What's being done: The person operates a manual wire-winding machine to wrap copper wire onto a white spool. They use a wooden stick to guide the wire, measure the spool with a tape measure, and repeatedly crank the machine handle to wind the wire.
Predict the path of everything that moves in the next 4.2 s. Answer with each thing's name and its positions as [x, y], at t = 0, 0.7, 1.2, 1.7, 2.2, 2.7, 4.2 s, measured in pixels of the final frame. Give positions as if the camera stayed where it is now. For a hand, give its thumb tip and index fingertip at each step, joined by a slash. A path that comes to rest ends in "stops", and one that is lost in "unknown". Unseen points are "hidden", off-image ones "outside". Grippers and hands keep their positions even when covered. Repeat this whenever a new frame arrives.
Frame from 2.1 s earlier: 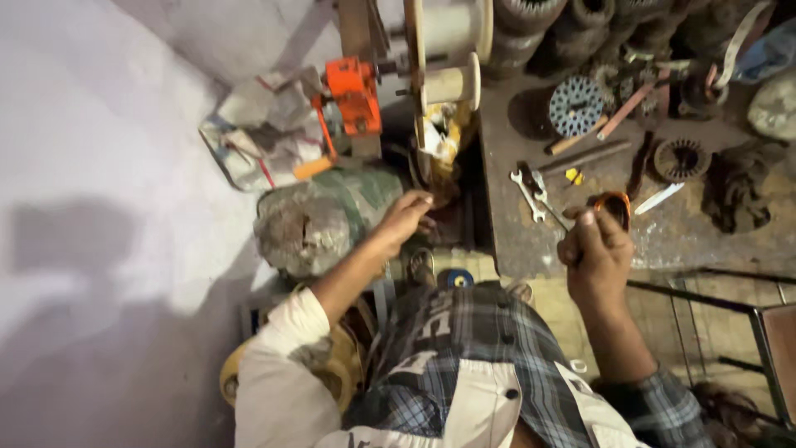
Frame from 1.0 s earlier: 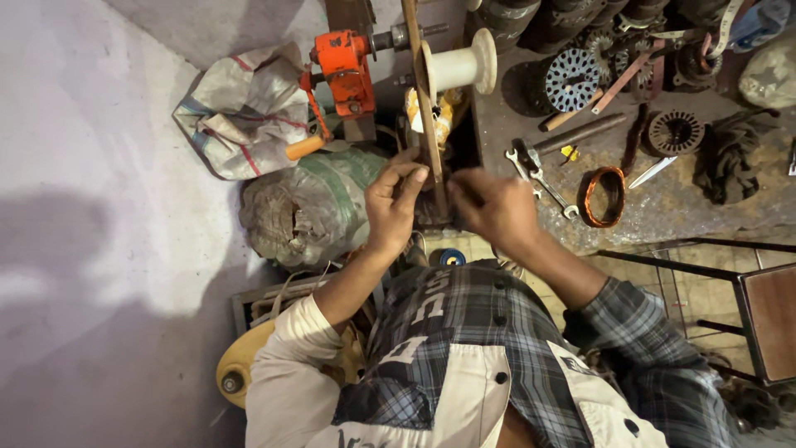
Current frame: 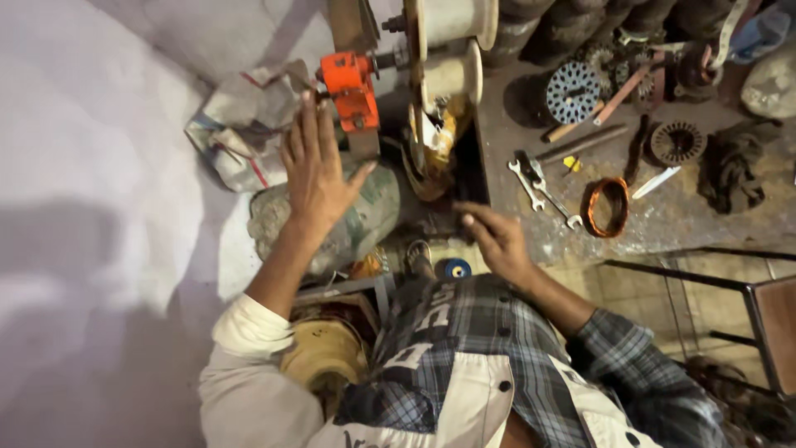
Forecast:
wooden winding arm with two white spools: [418, 75] [424, 73] [418, 51] [418, 64] stops
orange crank with wooden handle: [311, 153] [308, 140] [276, 52] [307, 91] [289, 108] [306, 91] [286, 35]
left hand: [361, 165]/[326, 117] [306, 167]/[311, 98] [270, 68]/[306, 36] [333, 77]/[325, 59] [287, 126]/[281, 61] [332, 69]/[319, 57] [301, 18]/outside
right hand: [466, 224]/[457, 210] [471, 248]/[457, 227] [469, 263]/[454, 243] stops

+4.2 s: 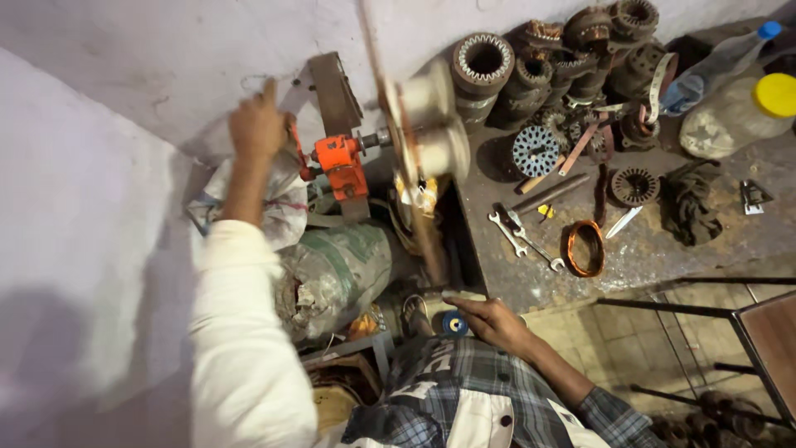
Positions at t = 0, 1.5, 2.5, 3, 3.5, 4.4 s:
orange crank with wooden handle: [281, 124] [273, 125] [300, 162] [275, 143] [313, 221] [298, 217]
copper wire winding: [412, 147] [412, 135] hidden hidden [408, 130] [406, 118]
left hand: [294, 109]/[272, 76] [279, 110]/[268, 84] [317, 145]/[298, 112] [282, 135]/[257, 77] [326, 222]/[317, 211] [307, 221]/[290, 172]

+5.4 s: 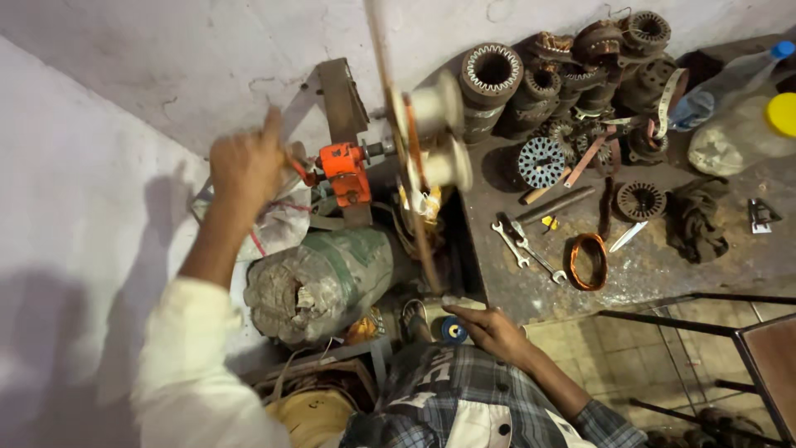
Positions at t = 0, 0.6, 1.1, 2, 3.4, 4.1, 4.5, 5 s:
orange crank with wooden handle: [276, 157] [315, 235] [297, 148] [302, 163] [285, 182] [316, 234] [284, 127] [318, 233]
left hand: [292, 148]/[273, 106] [323, 241]/[312, 231] [303, 121]/[293, 91] [314, 133]/[298, 109] [285, 181]/[278, 147] [330, 236]/[309, 213] [291, 125]/[275, 77] [323, 237]/[315, 224]

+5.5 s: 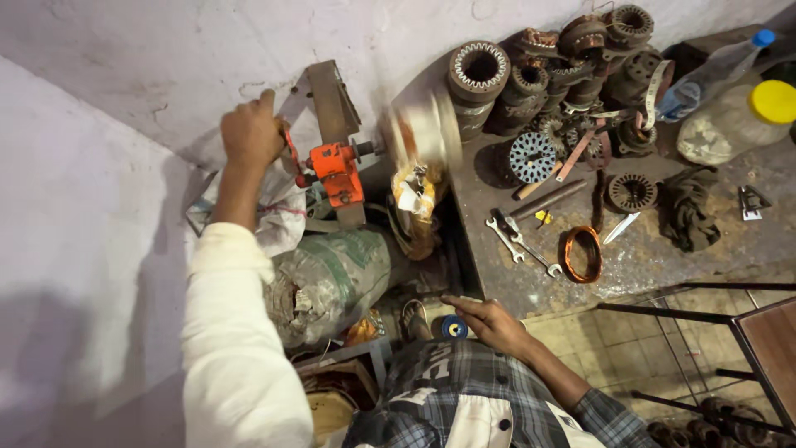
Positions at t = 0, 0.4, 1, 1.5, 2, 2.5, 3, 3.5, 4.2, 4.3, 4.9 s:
wooden winding arm with two white spools: [400, 147] [396, 147] [393, 158] [389, 143] [394, 159] [383, 133] [387, 142] [400, 144] [410, 149] [408, 152] [417, 133]
orange crank with wooden handle: [274, 127] [303, 184] [304, 216] [303, 235] stops
left hand: [288, 115]/[272, 93] [322, 180]/[316, 155] [346, 225]/[306, 194] [410, 246]/[425, 246] [401, 164]/[366, 111] [418, 196]/[375, 96] [417, 193]/[370, 96] [389, 159]/[362, 89] [387, 181]/[358, 109] [390, 182]/[364, 108] [394, 177]/[364, 106]
right hand: [460, 315]/[445, 296] [456, 307]/[440, 293] [450, 294]/[435, 283] [454, 294]/[438, 285] [443, 287]/[430, 280] [445, 295]/[434, 289] [450, 292]/[436, 284] [452, 295]/[431, 287] [503, 259]/[494, 248] [516, 246]/[518, 239] [562, 209]/[574, 211]

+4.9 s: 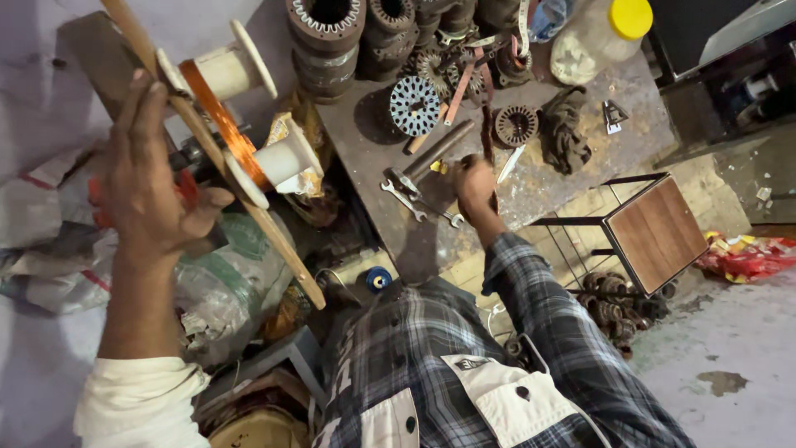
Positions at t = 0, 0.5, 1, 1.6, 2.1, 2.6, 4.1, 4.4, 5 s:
wooden winding arm with two white spools: [214, 152] [208, 136] [160, 122] stops
bundle of dark scrap wire: [488, 139] [493, 138] [506, 124] [423, 205] [448, 184] [493, 195] [471, 135] stops
left hand: [228, 190]/[152, 90] [229, 180]/[159, 86] [334, 204]/[304, 173] [450, 221]/[449, 206] [448, 220]/[447, 217] [495, 198]/[499, 168] [228, 160]/[198, 138] [227, 133]/[214, 113] [248, 132]/[240, 129]
right hand: [452, 154]/[463, 153] [481, 147]/[498, 147] [518, 152]/[508, 154] [472, 223]/[487, 197] [509, 188]/[507, 187] [512, 197]/[512, 190] [256, 96]/[244, 85] [246, 104]/[232, 93] [260, 140]/[255, 126]

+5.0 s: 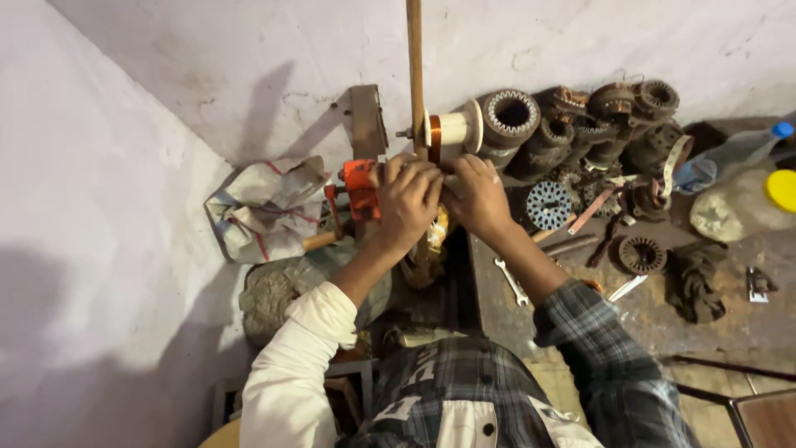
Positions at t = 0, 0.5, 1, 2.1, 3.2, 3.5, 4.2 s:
left hand: [441, 176]/[438, 173] [419, 169]/[412, 170] [442, 215]/[440, 214] [390, 103]/[383, 99] [393, 105]/[389, 105] stops
right hand: [444, 185]/[446, 174] [447, 172]/[452, 169] [448, 164]/[445, 164] [457, 165]/[459, 179] [460, 168]/[459, 171] [456, 175]/[459, 158] [460, 165]/[462, 174]

